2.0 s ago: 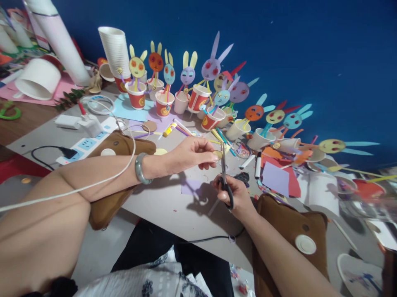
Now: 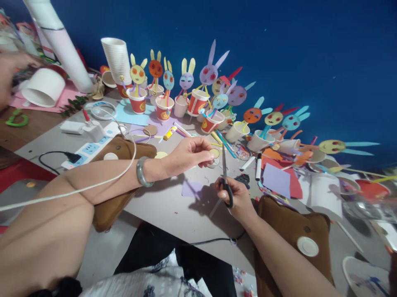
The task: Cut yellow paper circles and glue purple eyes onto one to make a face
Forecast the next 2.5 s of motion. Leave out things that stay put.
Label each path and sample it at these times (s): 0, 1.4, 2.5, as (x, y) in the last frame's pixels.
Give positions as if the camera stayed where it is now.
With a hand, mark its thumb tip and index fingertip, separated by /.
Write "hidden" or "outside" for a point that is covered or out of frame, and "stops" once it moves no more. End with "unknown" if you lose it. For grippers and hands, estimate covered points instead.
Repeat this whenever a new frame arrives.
black-handled scissors: (226, 180) (206, 179) (208, 175)
small yellow paper circle: (215, 153) (158, 178) (162, 177)
left hand: (216, 155)/(209, 154) (158, 183)/(158, 179) (146, 170)/(154, 164)
right hand: (216, 191)/(218, 192) (201, 178)/(209, 178) (204, 178)/(211, 179)

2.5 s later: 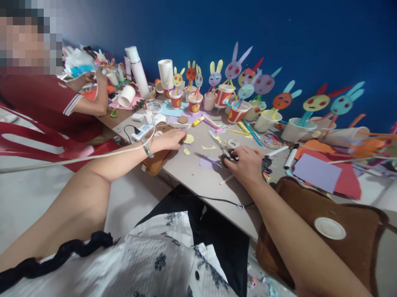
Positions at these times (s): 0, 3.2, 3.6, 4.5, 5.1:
black-handled scissors: (227, 153) (245, 143) (248, 142) (246, 145) (245, 145)
right hand: (223, 156)/(230, 158) (237, 145)/(247, 154) (237, 143)/(249, 154) (235, 148)/(245, 155) (235, 148)/(245, 156)

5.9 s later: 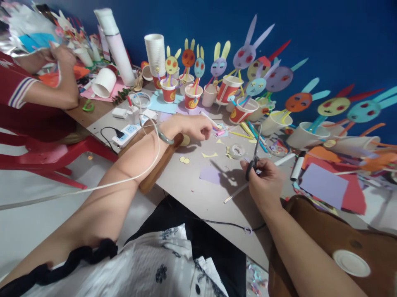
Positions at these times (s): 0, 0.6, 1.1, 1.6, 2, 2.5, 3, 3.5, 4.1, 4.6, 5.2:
black-handled scissors: (255, 158) (254, 159) (245, 164) (224, 174) (222, 176) (221, 178) (220, 178) (220, 179) (227, 180) (231, 179) (233, 178)
left hand: (200, 138)/(206, 141) (221, 157)/(220, 161) (203, 128)/(204, 131) (198, 126)/(202, 129) (203, 127)/(207, 127) unknown
right hand: (241, 160)/(253, 170) (240, 161)/(254, 170) (236, 166)/(249, 174) (225, 175)/(234, 178) (223, 178)/(230, 179) (223, 179)/(229, 180) (222, 179)/(229, 180) (221, 180)/(228, 181) (225, 183)/(236, 184) (227, 179)/(240, 186) (228, 178)/(240, 184)

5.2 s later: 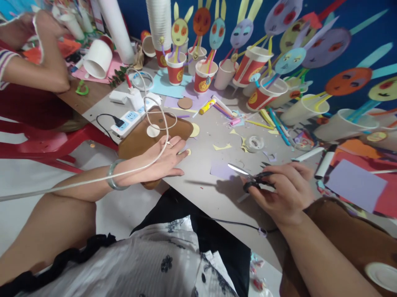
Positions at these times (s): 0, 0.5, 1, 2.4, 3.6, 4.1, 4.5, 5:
black-handled scissors: (252, 177) (248, 176) (245, 182) (217, 190) (211, 194) (210, 193) (217, 182) (217, 182)
left hand: (184, 171)/(186, 151) (181, 169)/(184, 153) (270, 113)/(274, 116) (258, 86)/(254, 92) unknown
right hand: (245, 177)/(260, 184) (244, 178)/(258, 184) (247, 181)/(255, 185) (228, 192)/(228, 189) (222, 199)/(220, 191) (221, 197)/(222, 191) (224, 189)/(224, 182) (224, 189)/(225, 182)

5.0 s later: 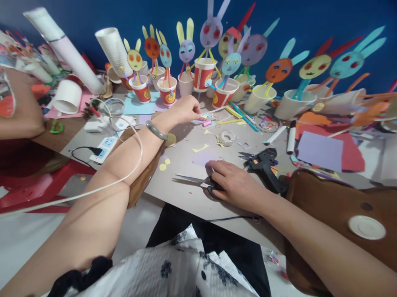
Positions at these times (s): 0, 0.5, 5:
black-handled scissors: (203, 183) (204, 183) (318, 170)
yellow paper scrap strip: (200, 148) (200, 148) (207, 132)
left hand: (195, 116)/(198, 116) (196, 121)/(198, 119) (193, 131)/(198, 132)
right hand: (211, 187)/(210, 181) (212, 187)/(211, 183) (218, 129)/(216, 130)

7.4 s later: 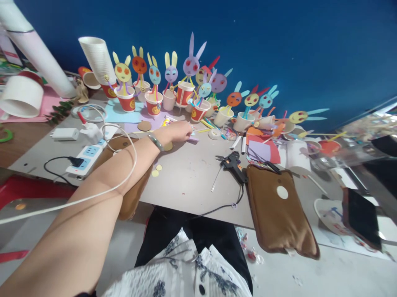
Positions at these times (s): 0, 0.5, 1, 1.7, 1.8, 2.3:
left hand: (186, 137)/(185, 139) (183, 131)/(186, 131) (183, 127)/(186, 127) (175, 133)/(181, 132) (176, 131)/(182, 130) (174, 130)/(179, 129)

